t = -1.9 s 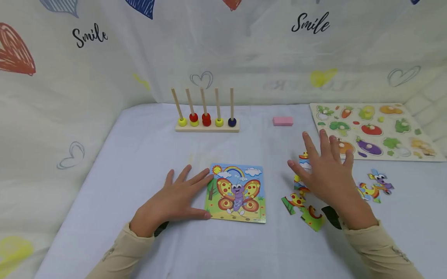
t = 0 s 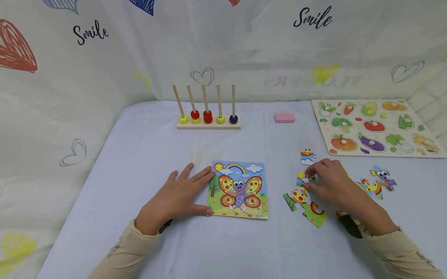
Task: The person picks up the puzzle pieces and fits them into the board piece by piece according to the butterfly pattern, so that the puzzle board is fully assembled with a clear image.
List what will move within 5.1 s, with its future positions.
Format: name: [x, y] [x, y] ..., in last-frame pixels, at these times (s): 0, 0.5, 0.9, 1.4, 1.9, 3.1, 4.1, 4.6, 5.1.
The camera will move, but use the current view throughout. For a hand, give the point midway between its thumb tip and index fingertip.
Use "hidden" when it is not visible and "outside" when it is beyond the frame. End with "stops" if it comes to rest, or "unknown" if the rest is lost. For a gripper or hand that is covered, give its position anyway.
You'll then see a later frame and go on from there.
sun puzzle piece: [303, 179] [303, 179] [303, 180] [296, 177] [279, 170] [243, 166] [222, 169] stops
right hand: [311, 182] [313, 181] [312, 178] [305, 173] [287, 165] [250, 161] [233, 166] [229, 168] [226, 168]

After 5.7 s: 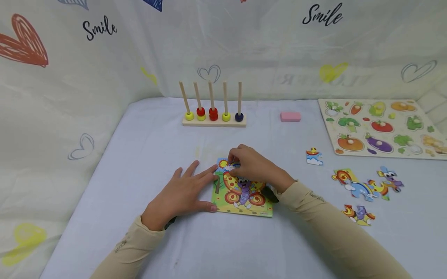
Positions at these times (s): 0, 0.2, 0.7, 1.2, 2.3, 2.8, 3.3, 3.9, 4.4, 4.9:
right hand: [235, 169] [233, 169] [235, 169] [233, 167] [272, 163] [290, 165] [309, 169] [337, 168] [358, 167] [367, 171]

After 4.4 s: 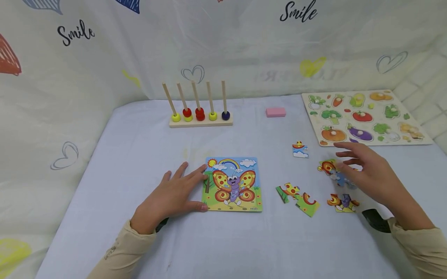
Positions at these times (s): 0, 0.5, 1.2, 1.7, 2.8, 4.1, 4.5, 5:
rainbow puzzle piece: [344, 179] [344, 179] [343, 178] [342, 179] [320, 175] [277, 172] [265, 168] [247, 167]
right hand: [341, 157] [350, 160] [349, 181] [351, 178] [329, 172] [290, 169] [279, 167] [262, 165]

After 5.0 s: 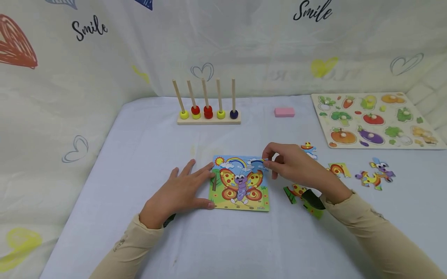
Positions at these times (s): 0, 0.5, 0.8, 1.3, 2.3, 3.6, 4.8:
rainbow puzzle piece: [256, 166] [245, 165] [240, 164] [236, 164] [234, 164] [234, 164] [238, 164]
right hand: [270, 164] [260, 163] [255, 161] [249, 160] [247, 163] [246, 162] [260, 158]

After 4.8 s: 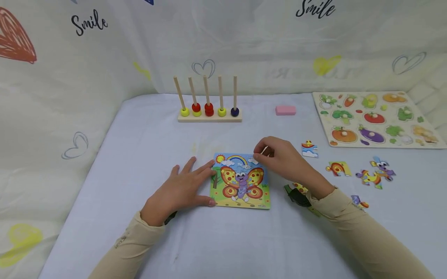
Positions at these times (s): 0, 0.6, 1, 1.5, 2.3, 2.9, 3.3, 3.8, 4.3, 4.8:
cloud and wingtip puzzle piece: [309, 149] [309, 149] [309, 148] [308, 148] [309, 149] [309, 149] [310, 150] [313, 154] [299, 156] [287, 156]
right hand: [261, 156] [286, 156] [303, 146] [313, 147] [313, 152] [313, 151] [314, 151] [315, 150] [306, 152] [292, 152]

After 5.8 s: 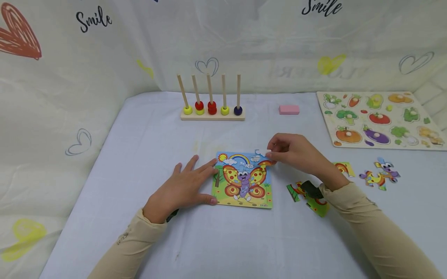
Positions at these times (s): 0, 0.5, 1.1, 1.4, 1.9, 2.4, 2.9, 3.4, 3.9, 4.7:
right hand: [274, 154] [269, 157] [268, 159] [267, 160] [267, 160] [281, 159] [304, 159] [308, 172] [301, 188] [298, 188]

